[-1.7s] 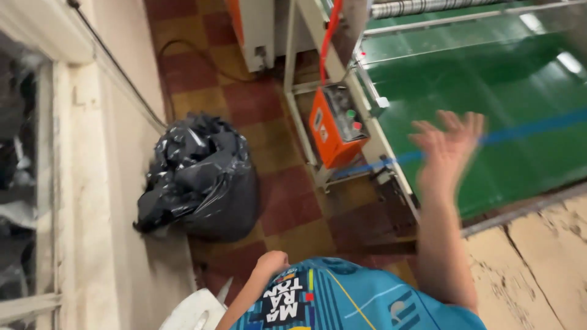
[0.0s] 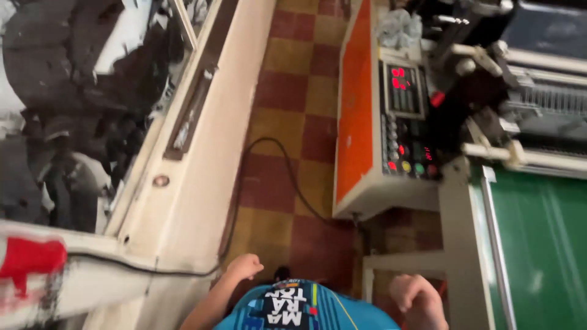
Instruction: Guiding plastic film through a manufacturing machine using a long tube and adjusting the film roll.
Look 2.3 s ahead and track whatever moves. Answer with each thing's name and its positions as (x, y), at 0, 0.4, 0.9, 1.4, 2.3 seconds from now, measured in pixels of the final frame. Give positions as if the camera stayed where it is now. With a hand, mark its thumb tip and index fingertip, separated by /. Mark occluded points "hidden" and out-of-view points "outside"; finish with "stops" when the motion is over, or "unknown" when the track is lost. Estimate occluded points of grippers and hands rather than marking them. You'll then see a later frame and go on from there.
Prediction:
left hand: (261, 268)/(256, 276) (290, 156)/(287, 157) (283, 107)/(276, 104) unknown
right hand: (414, 279)/(396, 286) (346, 136)/(345, 147) (353, 110)/(353, 110) (302, 183)/(304, 181) outside

